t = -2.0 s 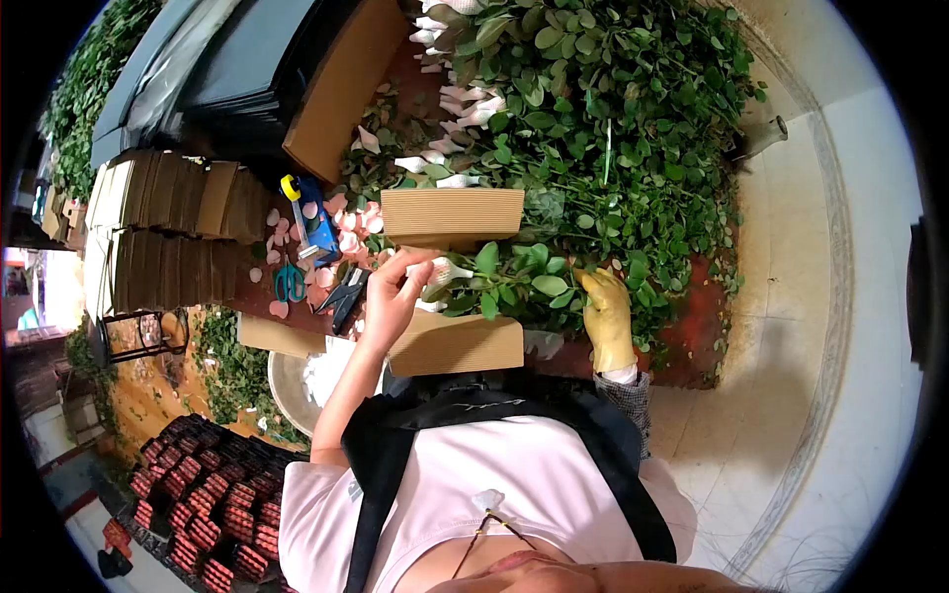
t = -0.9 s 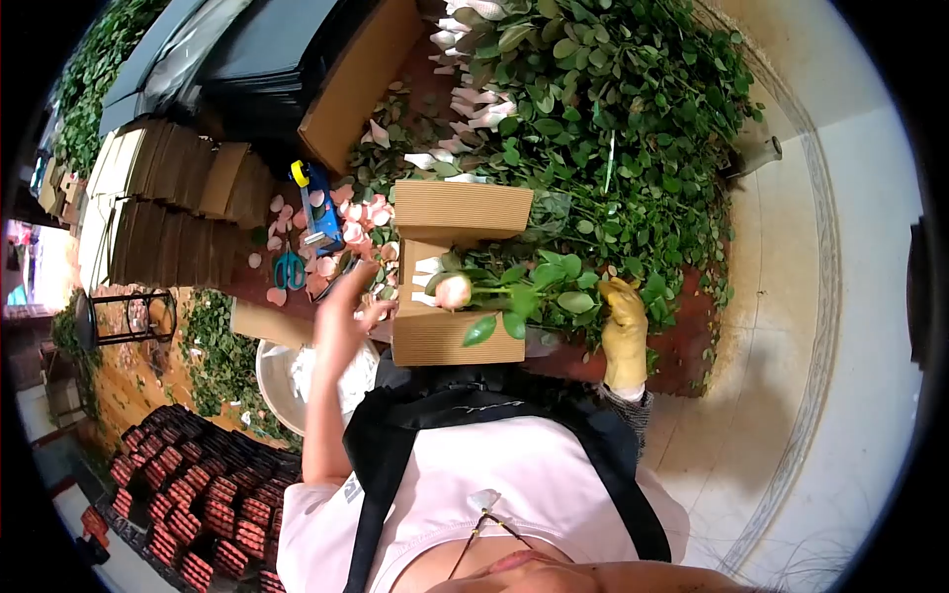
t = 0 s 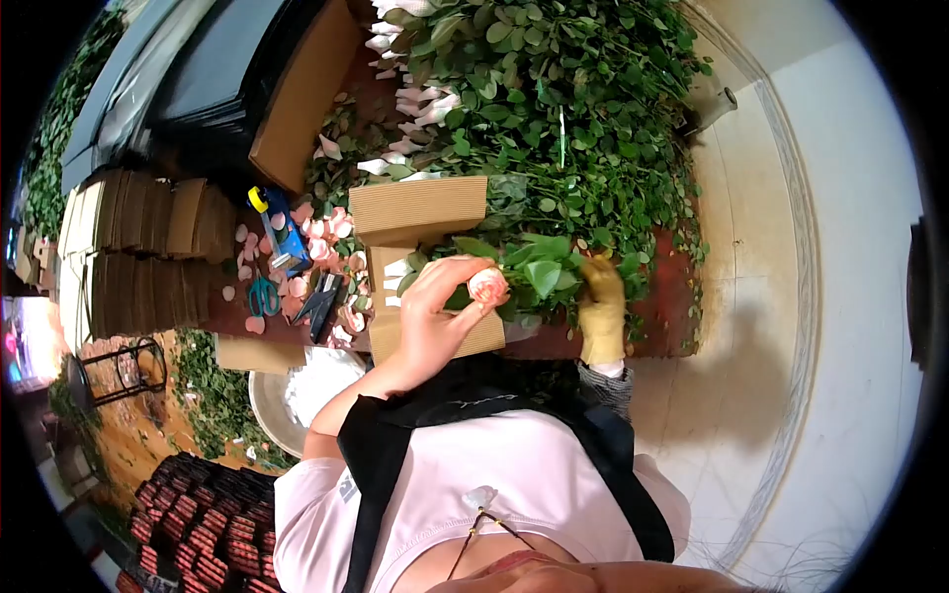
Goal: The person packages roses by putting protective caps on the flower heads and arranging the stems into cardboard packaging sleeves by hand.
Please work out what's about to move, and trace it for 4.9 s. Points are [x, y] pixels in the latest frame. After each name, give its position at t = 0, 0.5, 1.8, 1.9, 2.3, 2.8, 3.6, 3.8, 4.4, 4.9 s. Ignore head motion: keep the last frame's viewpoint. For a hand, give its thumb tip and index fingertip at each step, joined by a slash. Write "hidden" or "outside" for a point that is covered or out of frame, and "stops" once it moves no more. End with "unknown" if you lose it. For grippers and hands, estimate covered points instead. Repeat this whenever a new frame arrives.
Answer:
pink rose with leafy stem: [534, 277] [663, 422] hidden hidden hidden hidden hidden hidden hidden hidden
rose with pale green leaves: hidden hidden [556, 105] [527, 73] [584, 66] [505, 235] [503, 257] stops
leafy rose with white cap: hidden hidden hidden hidden hidden hidden hidden hidden [555, 170] [655, 154]
left hand: [493, 299]/[483, 262] [407, 287]/[408, 268] [409, 294]/[409, 278] [410, 293]/[409, 278] [409, 293]/[408, 277] [403, 300]/[395, 271] [399, 287]/[408, 263] [401, 286]/[409, 265] [399, 286]/[399, 274] [401, 287]/[402, 268]
right hand: [585, 288]/[578, 262] [631, 408]/[634, 412] [575, 125]/[573, 102] [580, 127]/[578, 101] [631, 115]/[630, 86] [563, 234]/[542, 220] [542, 247]/[543, 228] [549, 236]/[566, 205] [605, 212]/[608, 198] [711, 211]/[712, 188]

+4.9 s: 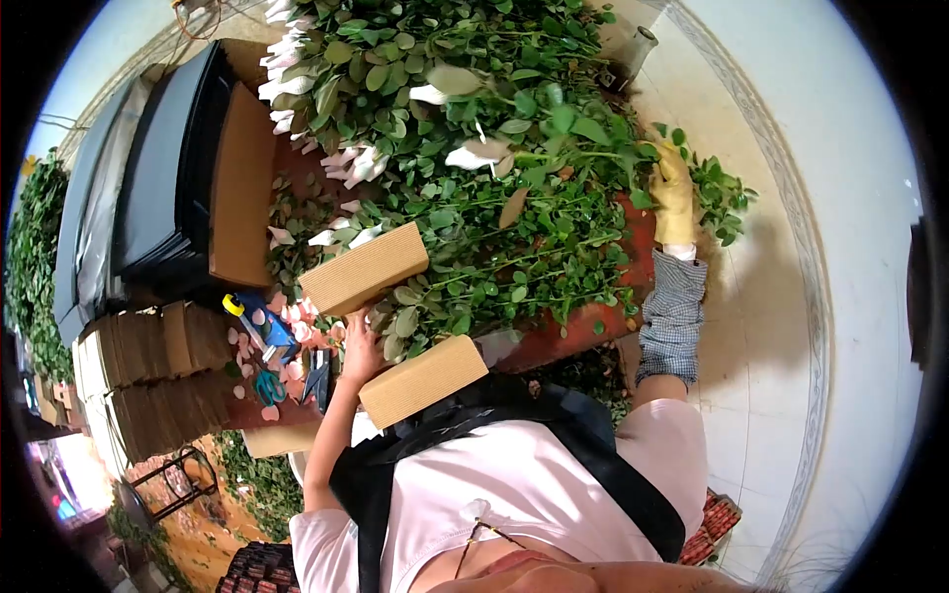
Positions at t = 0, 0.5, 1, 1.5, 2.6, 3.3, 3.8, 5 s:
leafy rose with white cap: [571, 130] [435, 102] hidden hidden hidden hidden hidden hidden
leafy long-stemmed rose: hidden hidden hidden [454, 170] [437, 167] [463, 167] [462, 152] [457, 289]
right hand: [652, 164]/[641, 141] [516, 138]/[513, 124] [500, 205]/[502, 193] [503, 164]/[504, 152] [490, 166]/[492, 142] [532, 168]/[528, 140] [549, 138]/[531, 114] [493, 272]/[486, 258]

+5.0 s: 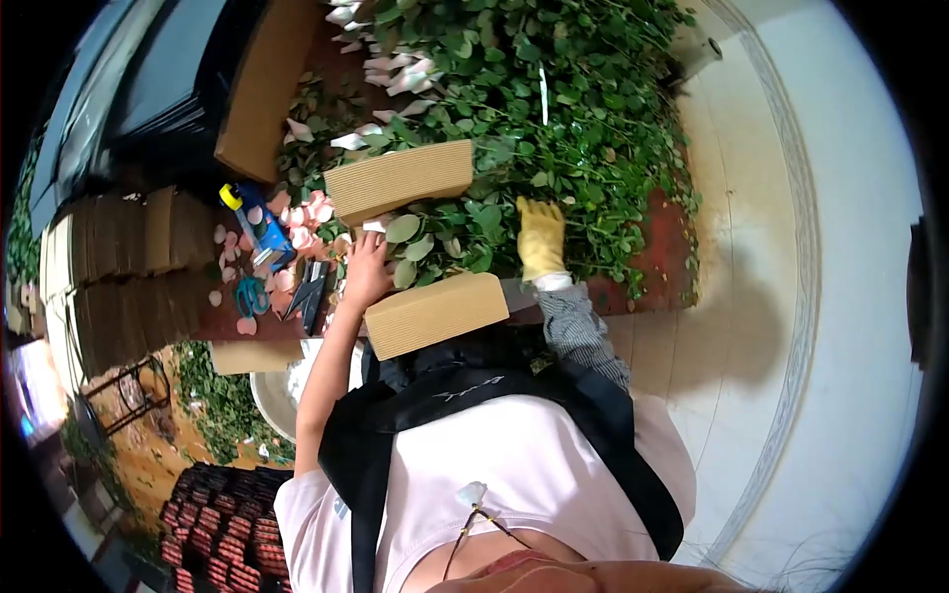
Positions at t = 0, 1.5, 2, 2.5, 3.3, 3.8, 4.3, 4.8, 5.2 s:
white mesh flower cap: hidden [386, 247] [386, 247] [386, 247] [386, 247] [382, 246] [340, 243] hidden hidden
white mesh flower cap: hidden [380, 227] [380, 227] [380, 227] [380, 227] [380, 227] [380, 227] [382, 227] [328, 268]
left hand: [392, 269]/[386, 239] [360, 268]/[360, 276] [361, 277]/[365, 292] [348, 270]/[346, 278] [356, 252]/[351, 254] [382, 250]/[383, 260] [354, 258]/[346, 258] [374, 238]/[374, 237] [321, 287]/[321, 285]
right hand: [526, 217]/[522, 201] [409, 270]/[398, 267] [411, 275]/[419, 270] [408, 268]/[413, 258] [410, 242]/[420, 236] [419, 242]/[414, 237] [429, 239]/[434, 229] [418, 229]/[428, 231] [422, 230]/[422, 225]

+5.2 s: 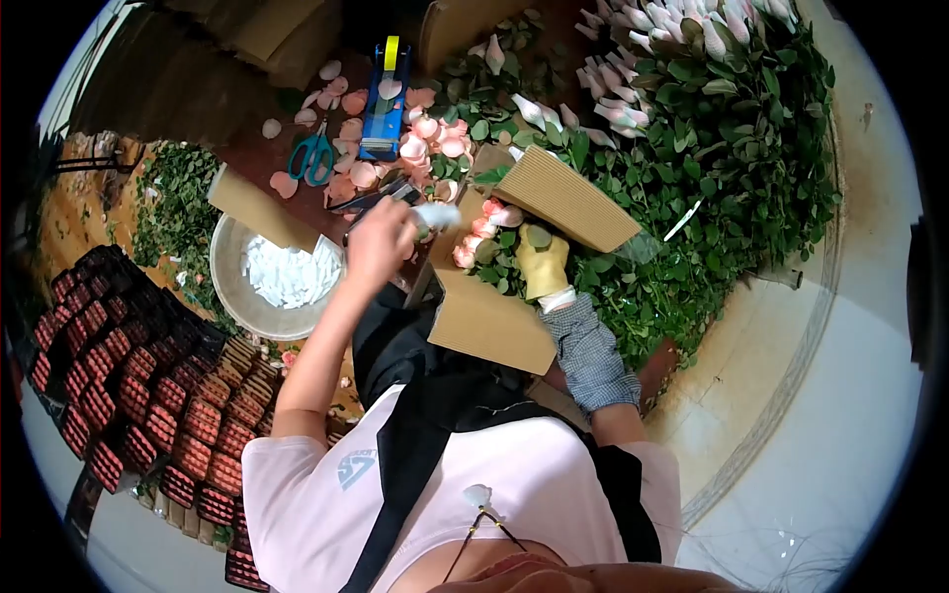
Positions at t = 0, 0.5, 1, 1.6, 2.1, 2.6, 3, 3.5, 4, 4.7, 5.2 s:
white mesh flower cap: [509, 216] [508, 216] [301, 263] hidden hidden hidden hidden hidden hidden hidden hidden
left hand: [410, 222]/[409, 219] [489, 217]/[483, 211] [315, 268]/[297, 261] [456, 238]/[455, 230] [453, 261]/[441, 228] [475, 264]/[473, 252] [476, 264]/[469, 255] [480, 226]/[472, 200] [478, 230]/[472, 206] [448, 200]/[448, 188] [473, 256]/[468, 263]
right hand: [520, 239]/[523, 234] [529, 232]/[531, 225] [524, 251]/[521, 235] [487, 252]/[502, 233] [481, 261]/[490, 242] [496, 257]/[499, 241] [508, 252]/[508, 247] [505, 248]/[506, 236] [505, 235]/[512, 215] [497, 237]/[504, 232] [497, 246]/[503, 232]

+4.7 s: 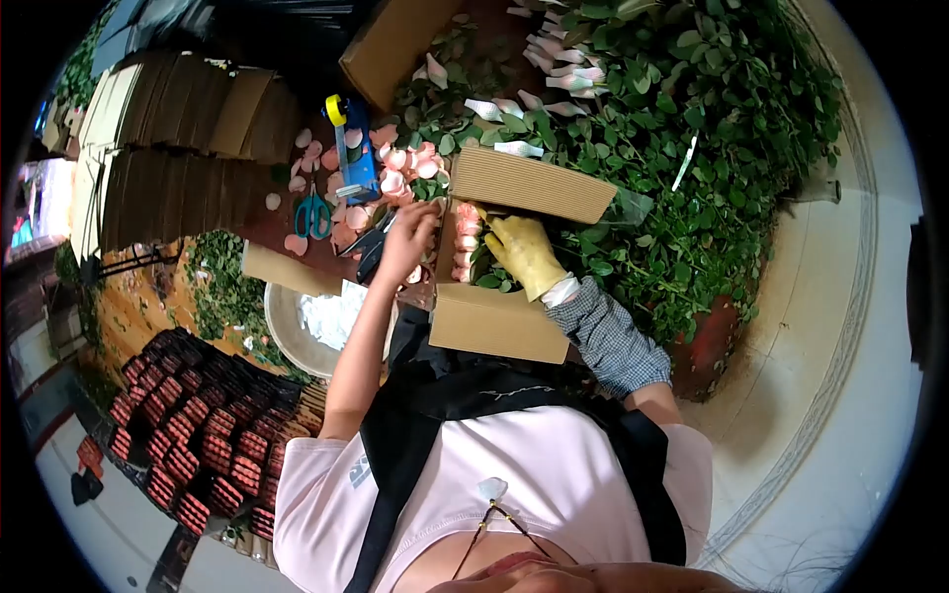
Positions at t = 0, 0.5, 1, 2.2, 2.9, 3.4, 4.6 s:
large corrugated cardboard sheet: [397, 47] [397, 47] [397, 47] [397, 47] [397, 47] outside [529, 175]
left hand: [430, 218]/[430, 207] [470, 262]/[470, 270] [418, 241]/[423, 242] [480, 251]/[474, 250] [483, 247]/[482, 252] [481, 249]/[485, 253] [494, 254]/[489, 218]
right hand: [488, 239]/[495, 231] [486, 248]/[488, 232] [489, 261]/[490, 252] [493, 246]/[494, 219] [334, 75]/[364, 53] [725, 17]/outside [494, 267]/[484, 218]

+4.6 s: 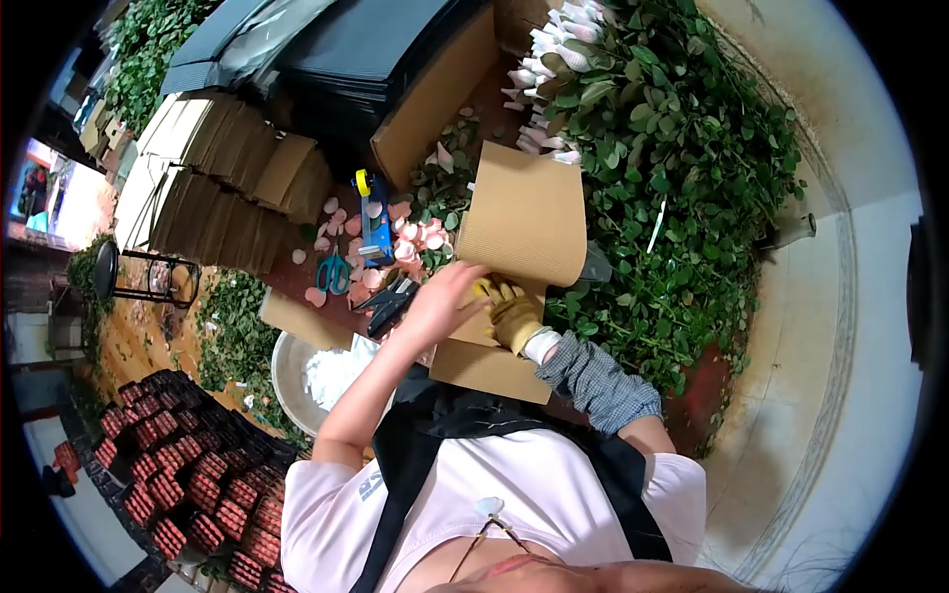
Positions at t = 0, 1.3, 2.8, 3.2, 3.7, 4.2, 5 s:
small corrugated cardboard piece: [285, 169] [317, 209] [468, 287] stops
leafy rose with white cap: hidden hidden hidden [623, 229] [664, 288] [569, 349] [573, 352]
left hand: [486, 299]/[483, 270] [302, 217]/[301, 215] [480, 320]/[474, 309] [478, 323]/[472, 313] [486, 314]/[473, 315] [480, 340]/[489, 317] [481, 336]/[479, 325]
right hand: [490, 327]/[481, 283] [490, 328]/[479, 287] [588, 342]/[600, 325] [643, 248]/[645, 243] [699, 320]/[693, 314] [592, 362]/[592, 343] [696, 349]/[693, 333]

